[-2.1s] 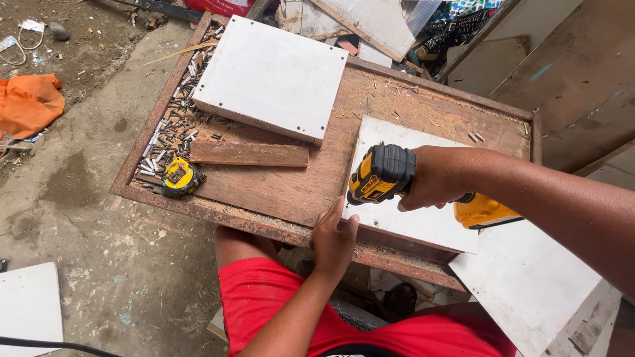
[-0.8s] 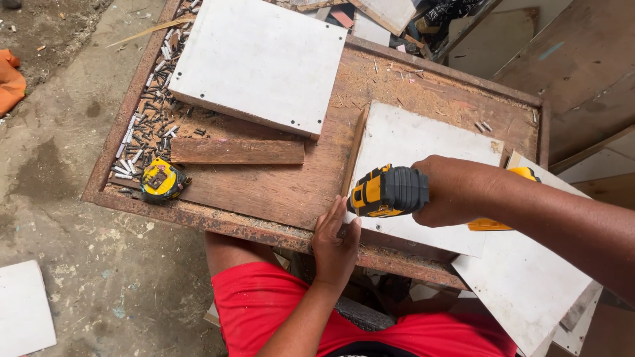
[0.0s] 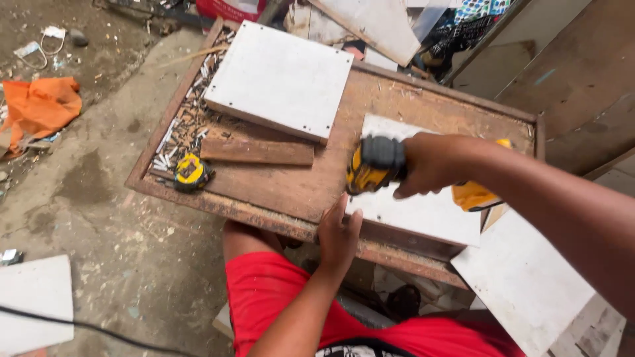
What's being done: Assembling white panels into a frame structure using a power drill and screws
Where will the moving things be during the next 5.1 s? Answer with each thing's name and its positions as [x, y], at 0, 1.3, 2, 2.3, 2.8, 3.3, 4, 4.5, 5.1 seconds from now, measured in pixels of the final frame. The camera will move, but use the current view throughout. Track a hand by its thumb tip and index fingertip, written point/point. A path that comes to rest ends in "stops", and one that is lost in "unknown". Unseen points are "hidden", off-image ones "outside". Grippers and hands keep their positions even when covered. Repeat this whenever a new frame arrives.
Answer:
yellow and black cordless drill: [417, 175] [541, 252] stops
white panel with chipped corner: [419, 182] [422, 177] [423, 179] [424, 177] [423, 181] [426, 179] [418, 184] [365, 133] [418, 163]
thin brown wooden strip: hidden hidden hidden hidden hidden hidden hidden [470, 157] [490, 159]
left hand: [360, 208]/[348, 190] [343, 216]/[341, 204] [349, 214]/[334, 216] [345, 214]/[335, 219] [365, 154]/[367, 139] [383, 105]/[390, 107] [360, 119]/[358, 108] [265, 127]/[247, 121] [327, 167]/[311, 169]
right hand: [398, 192]/[409, 184] [457, 213]/[483, 210] [453, 217]/[483, 219] [452, 219]/[485, 221] [455, 223]/[486, 220] [457, 253]/[444, 253] [424, 238]/[427, 240] [435, 211]/[455, 193] [469, 212]/[460, 205]

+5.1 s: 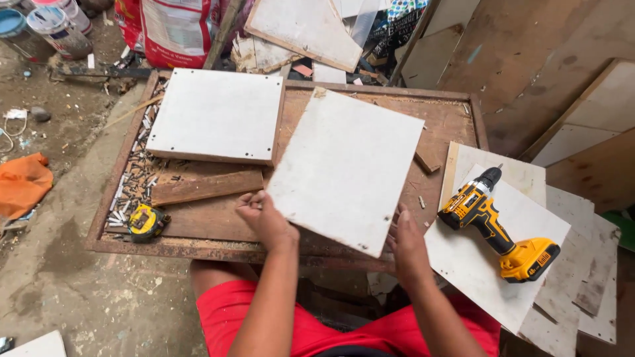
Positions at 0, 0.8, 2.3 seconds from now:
white panel with chipped corner: [346, 169] [336, 175] [332, 171]
left hand: [264, 192]/[249, 197] [286, 224]/[284, 202] [178, 197]/[174, 188]
right hand: [400, 204]/[400, 198] [378, 228]/[389, 196] [342, 248]/[334, 222]

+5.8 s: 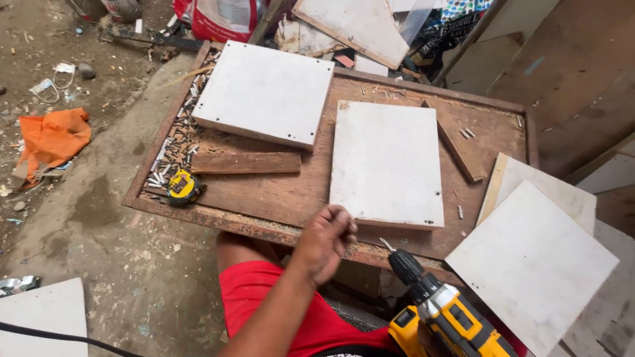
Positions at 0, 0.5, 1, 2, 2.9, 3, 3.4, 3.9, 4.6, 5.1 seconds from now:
yellow and black cordless drill: hidden hidden [483, 283] [421, 210] [421, 208] [420, 208] [420, 193] stops
small dark screw: hidden [367, 246] [369, 209] [343, 213] hidden hidden hidden hidden hidden hidden
left hand: [344, 213]/[342, 211] [366, 240]/[369, 240] [363, 217]/[368, 207] [347, 213]/[350, 210] [334, 204]/[339, 196] [325, 199]/[322, 185] [334, 204]/[340, 210] stops

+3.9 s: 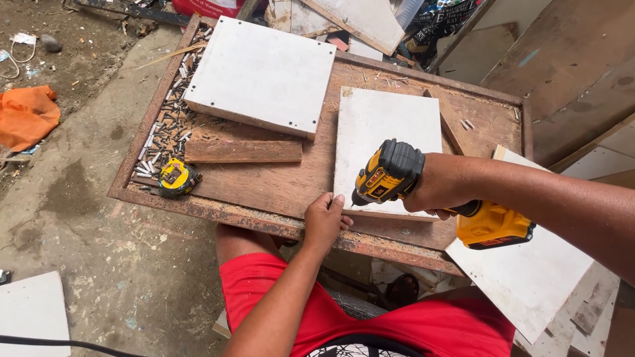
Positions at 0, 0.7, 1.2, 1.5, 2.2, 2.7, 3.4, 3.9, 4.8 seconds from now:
yellow and black cordless drill: [435, 191] [431, 188] [431, 189] [429, 191] [427, 190] [424, 190] [417, 189] [415, 194] [517, 214]
left hand: [339, 196]/[345, 201] [338, 197]/[345, 202] [339, 197]/[346, 202] [341, 196]/[347, 202] [341, 195]/[348, 202] [341, 195]/[348, 200] [340, 195]/[347, 199] [340, 197]/[347, 202] [353, 204]/[340, 193]
right hand: [413, 207]/[408, 204] [412, 206]/[407, 204] [413, 205]/[410, 204] [412, 207]/[410, 204] [405, 205]/[409, 206] [400, 205]/[406, 205] [405, 201]/[403, 202] [405, 203]/[403, 204] [496, 226]/[491, 206]

